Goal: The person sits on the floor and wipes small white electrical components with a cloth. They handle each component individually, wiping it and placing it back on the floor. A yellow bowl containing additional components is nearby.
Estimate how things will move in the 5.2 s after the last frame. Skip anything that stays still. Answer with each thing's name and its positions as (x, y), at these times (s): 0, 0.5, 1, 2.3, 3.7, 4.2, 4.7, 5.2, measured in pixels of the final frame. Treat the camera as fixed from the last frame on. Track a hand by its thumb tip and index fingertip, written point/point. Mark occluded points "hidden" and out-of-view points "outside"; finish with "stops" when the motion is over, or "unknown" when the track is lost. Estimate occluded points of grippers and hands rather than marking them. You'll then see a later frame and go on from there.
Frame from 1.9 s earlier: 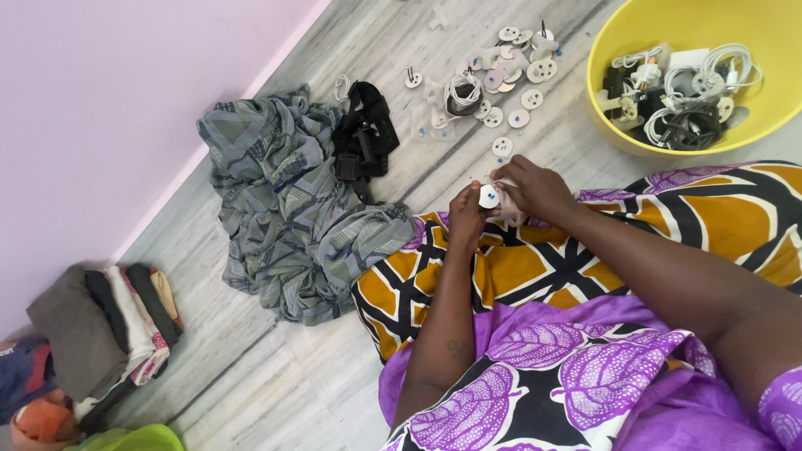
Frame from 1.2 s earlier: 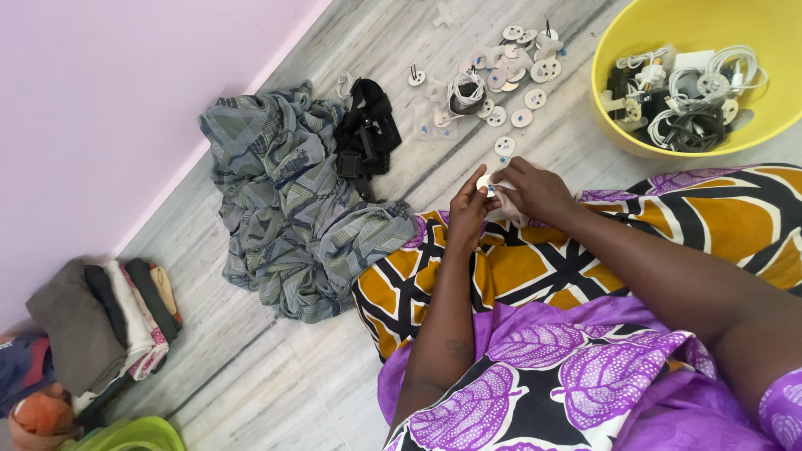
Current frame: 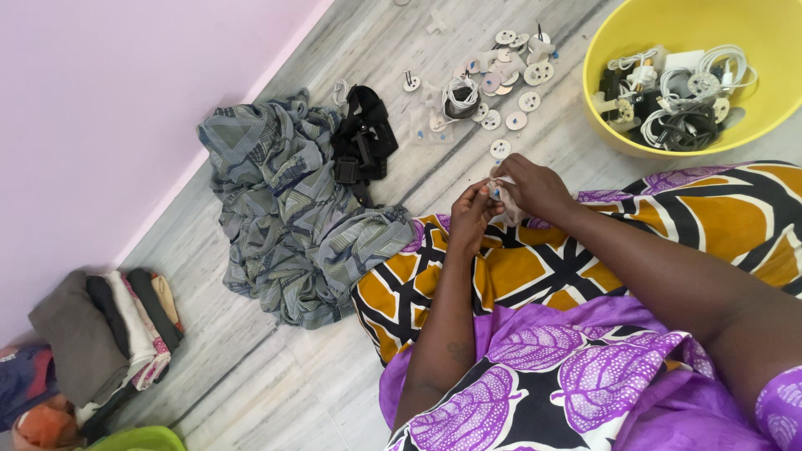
left hand: (485, 188)/(492, 181) (486, 187)/(494, 182) (473, 184)/(482, 183) (470, 182)/(485, 180) (484, 188)/(490, 183) (478, 185)/(488, 185) (468, 185)/(475, 183) (482, 187)/(487, 184)

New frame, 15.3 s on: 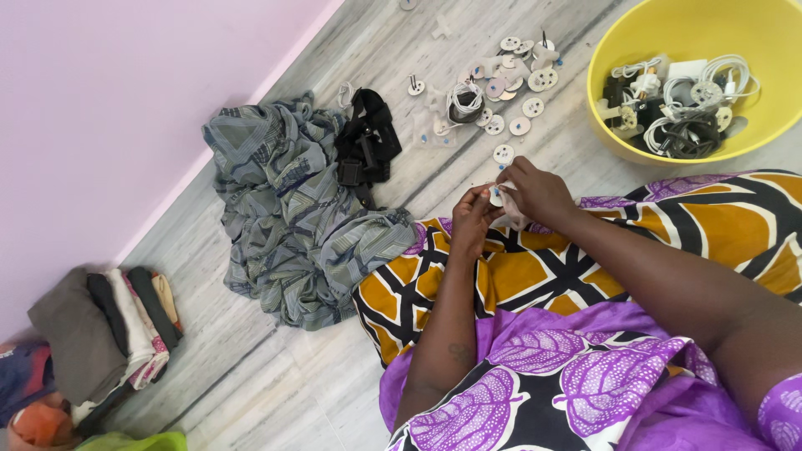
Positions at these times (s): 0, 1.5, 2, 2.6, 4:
left hand: (486, 190)/(494, 185) (491, 192)/(499, 181) (473, 186)/(492, 193) (496, 194)/(501, 188) (467, 187)/(484, 193)

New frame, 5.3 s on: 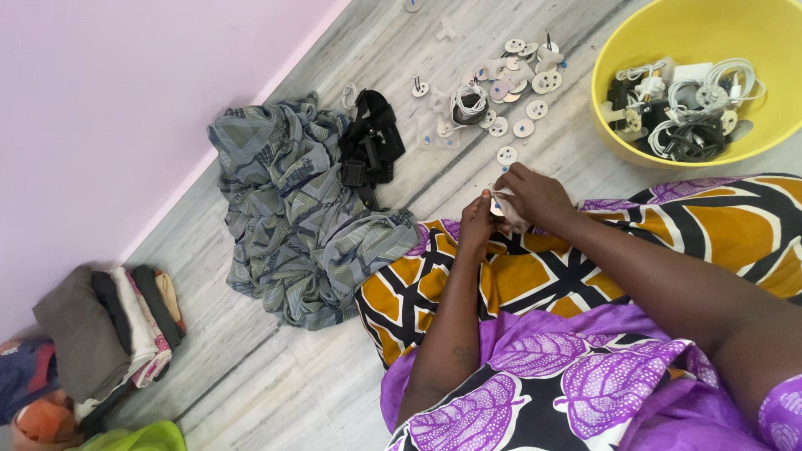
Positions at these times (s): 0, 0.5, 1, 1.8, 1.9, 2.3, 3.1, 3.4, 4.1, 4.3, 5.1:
white round plug with blue dot: (496, 205) (494, 191) (493, 193) (494, 191) (489, 192) (487, 193) (490, 193) (496, 190) (495, 198) (507, 187) (552, 144)
left hand: (486, 191)/(503, 197) (489, 194)/(499, 194) (480, 191)/(495, 194) (484, 190)/(498, 194) (476, 189)/(491, 190) (476, 189)/(494, 190) (476, 188)/(487, 187) (495, 196)/(499, 180) (487, 191)/(493, 190) (490, 191)/(493, 189) (491, 195)/(496, 196)

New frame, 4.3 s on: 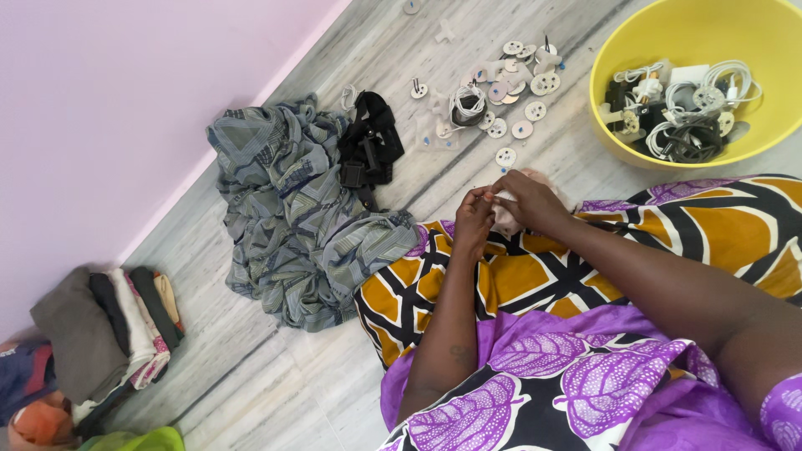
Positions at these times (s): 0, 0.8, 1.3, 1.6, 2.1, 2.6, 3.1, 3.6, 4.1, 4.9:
white round plug with blue dot: (507, 187) (552, 145) (583, 116) (626, 130) hidden hidden hidden hidden hidden hidden
white round plug with holes: (505, 157) (505, 157) (505, 157) (503, 165) (460, 178) (477, 214) (487, 210) stops
small pale pink cloth: (506, 215) (509, 213) (512, 212) (520, 227) (513, 211) (489, 215) (502, 221) (498, 222) (506, 216) (501, 223)
left hand: (490, 192)/(493, 190) (490, 195)/(495, 196) (508, 120)/(507, 114) (506, 175)/(492, 155) (470, 178)/(451, 166) (469, 219)/(472, 206) (490, 208)/(490, 197) stops
right hand: (497, 201)/(497, 187) (500, 199)/(503, 188) (518, 213)/(515, 211) (511, 214)/(508, 213) (515, 210)/(514, 205) (484, 214)/(479, 198) (497, 210)/(493, 195) (491, 210)/(491, 197) (499, 198)/(498, 186) (496, 208)/(493, 192)

